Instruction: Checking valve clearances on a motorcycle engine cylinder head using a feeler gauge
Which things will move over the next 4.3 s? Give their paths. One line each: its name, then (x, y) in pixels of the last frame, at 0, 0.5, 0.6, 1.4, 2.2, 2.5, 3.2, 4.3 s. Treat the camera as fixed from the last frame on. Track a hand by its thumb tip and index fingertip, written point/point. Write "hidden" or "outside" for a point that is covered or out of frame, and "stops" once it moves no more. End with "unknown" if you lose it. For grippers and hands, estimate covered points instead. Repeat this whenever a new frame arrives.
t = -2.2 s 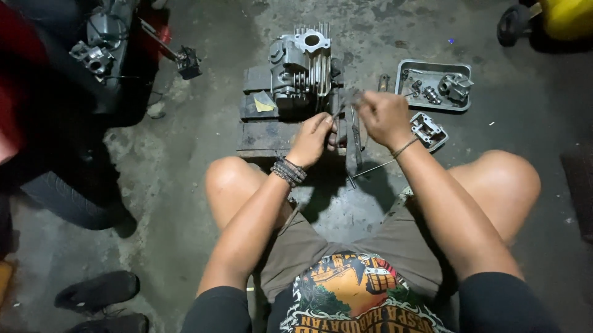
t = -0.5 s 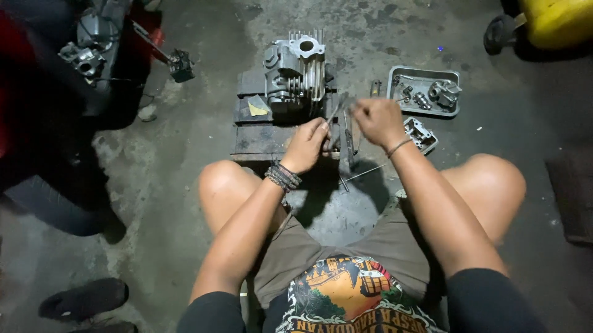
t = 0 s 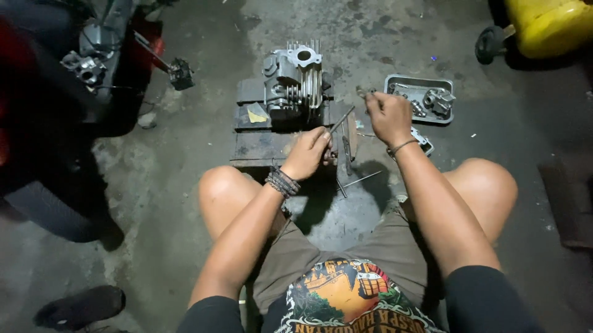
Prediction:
small wire brush: (371, 97) (364, 104) (343, 127) (350, 117) (353, 115) (362, 104) (353, 110) (333, 129)
left hand: (328, 134)/(332, 146) (326, 132)/(330, 146) (329, 133)/(330, 144) (323, 132)/(327, 142) (322, 131)/(325, 142) (323, 132)/(325, 144) (325, 134)/(325, 143) (319, 130)/(321, 138)
right hand: (370, 98)/(373, 113) (362, 107)/(364, 116) (340, 127)/(349, 130) (351, 121)/(353, 128) (350, 119)/(352, 124) (361, 105)/(364, 118) (353, 112)/(355, 128) (335, 130)/(334, 140)

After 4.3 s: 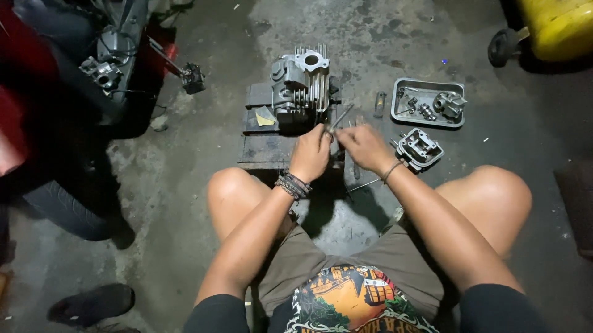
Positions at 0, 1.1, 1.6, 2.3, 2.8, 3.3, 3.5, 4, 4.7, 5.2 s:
small wire brush: (340, 133) (365, 107) (349, 118) (374, 99) (368, 106) (353, 115) (369, 104) (371, 101) (363, 111) (366, 108)
right hand: (341, 134)/(340, 144) (361, 105)/(361, 123) (346, 119)/(353, 135) (373, 100)/(367, 114) (367, 105)/(363, 117) (353, 115)/(359, 130) (370, 102)/(376, 120) (372, 100)/(371, 122) (363, 107)/(367, 128) (365, 107)/(371, 124)

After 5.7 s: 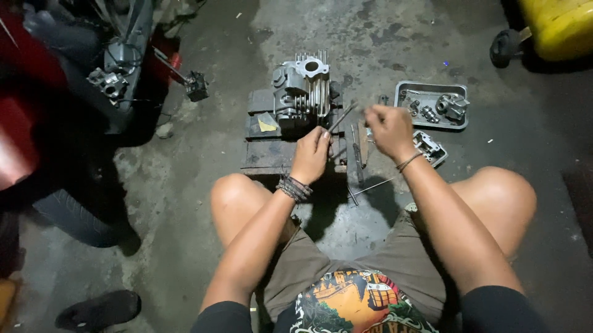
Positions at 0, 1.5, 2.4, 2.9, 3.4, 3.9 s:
small wire brush: (367, 112) (372, 105) (353, 117) (353, 115) (341, 129) (355, 115)
left hand: (323, 133)/(329, 144) (319, 131)/(325, 132) (326, 129)/(329, 127) (325, 129)/(327, 127) (326, 131)/(325, 129) (320, 132)/(322, 129)
right hand: (362, 115)/(370, 131) (372, 105)/(376, 127) (353, 116)/(357, 139) (354, 114)/(359, 139) (338, 129)/(340, 148) (356, 116)/(354, 133)

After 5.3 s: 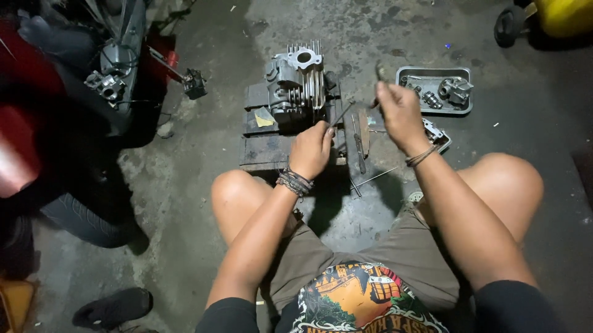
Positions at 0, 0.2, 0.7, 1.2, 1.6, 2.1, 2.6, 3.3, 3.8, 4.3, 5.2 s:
thin metal rod: (335, 123) (330, 126) (329, 122) (330, 122) (340, 131) (332, 132) (330, 130) (313, 124) (321, 129) (325, 129) (334, 141)
small wire brush: (382, 84) (340, 127) (341, 124) (399, 70) (355, 98) (338, 125) (384, 90) (364, 101) (368, 107) (354, 122) (367, 118)
left hand: (332, 131)/(328, 136) (325, 129)/(329, 134) (326, 129)/(327, 136) (328, 129)/(335, 138) (336, 134)/(346, 144) (339, 138)/(345, 142) (331, 132)/(342, 138) (314, 126)/(325, 132) (321, 135)/(320, 136) (326, 136)/(326, 137) (340, 144)/(341, 139)
right hand: (376, 86)/(374, 109) (330, 124)/(340, 141) (337, 125)/(352, 139) (398, 73)/(394, 90) (354, 99)/(360, 118) (337, 126)/(347, 134) (386, 84)/(384, 96) (363, 104)/(375, 108) (361, 107)/(366, 115) (343, 117)/(364, 132) (359, 105)/(377, 120)

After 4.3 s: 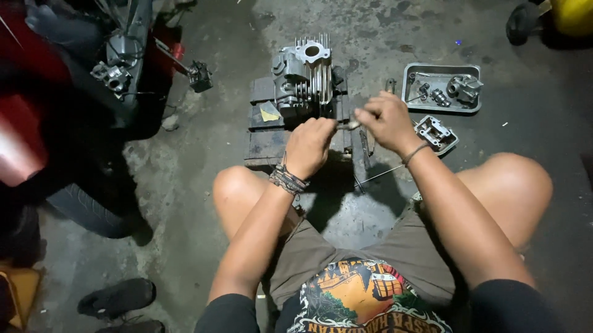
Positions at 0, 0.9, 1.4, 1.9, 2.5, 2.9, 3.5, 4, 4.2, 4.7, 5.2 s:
thin metal rod: (332, 125) (340, 137) (341, 134) (337, 129) (341, 134) (337, 130) (342, 131) (341, 141) (345, 141) (347, 146) (350, 145)
small wire brush: (360, 118) (374, 115) (365, 126) (380, 109) (367, 115) (373, 111) (372, 110) (367, 124) (375, 119) (368, 124) (366, 133)
left hand: (332, 132)/(332, 133) (347, 141)/(348, 135) (345, 134)/(344, 137) (341, 132)/(338, 141) (348, 138)/(345, 145) (337, 132)/(336, 145) (345, 136)/(342, 145) (349, 143)/(338, 148) (347, 143)/(337, 149) (352, 147)/(340, 148) (353, 146)/(341, 148)
right hand: (350, 112)/(371, 129) (367, 101)/(384, 117) (358, 112)/(371, 126) (375, 93)/(389, 111) (364, 101)/(382, 117) (372, 94)/(387, 115) (368, 94)/(384, 112) (360, 107)/(373, 126) (370, 101)/(380, 121) (358, 111)/(376, 125) (354, 118)/(374, 133)

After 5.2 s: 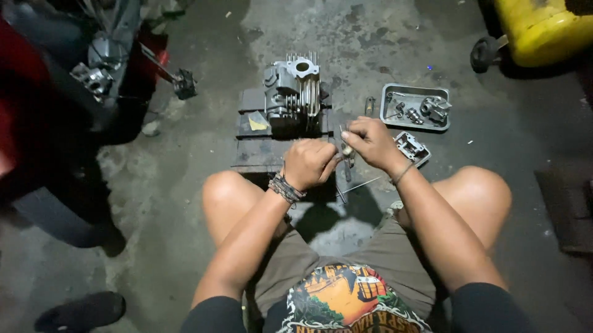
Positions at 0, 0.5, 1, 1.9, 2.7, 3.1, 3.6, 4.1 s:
thin metal rod: (337, 155) (338, 156) (335, 156) (334, 159) (339, 168) (337, 162) (337, 159) (329, 147)
small wire brush: (351, 144) (361, 132) (355, 141) (353, 146) (361, 144) (366, 146) (358, 146) (367, 132)
left hand: (340, 156)/(329, 158) (342, 156)/(330, 159) (339, 156)/(327, 159) (338, 161)/(326, 161) (344, 170)/(335, 168) (340, 163)/(329, 164) (341, 163)/(330, 164) (331, 149)/(324, 158)
right hand: (341, 130)/(359, 145) (354, 122)/(372, 134) (350, 133)/(362, 142) (343, 139)/(355, 150) (357, 135)/(373, 141) (358, 137)/(370, 144) (358, 137)/(365, 145) (362, 119)/(369, 131)

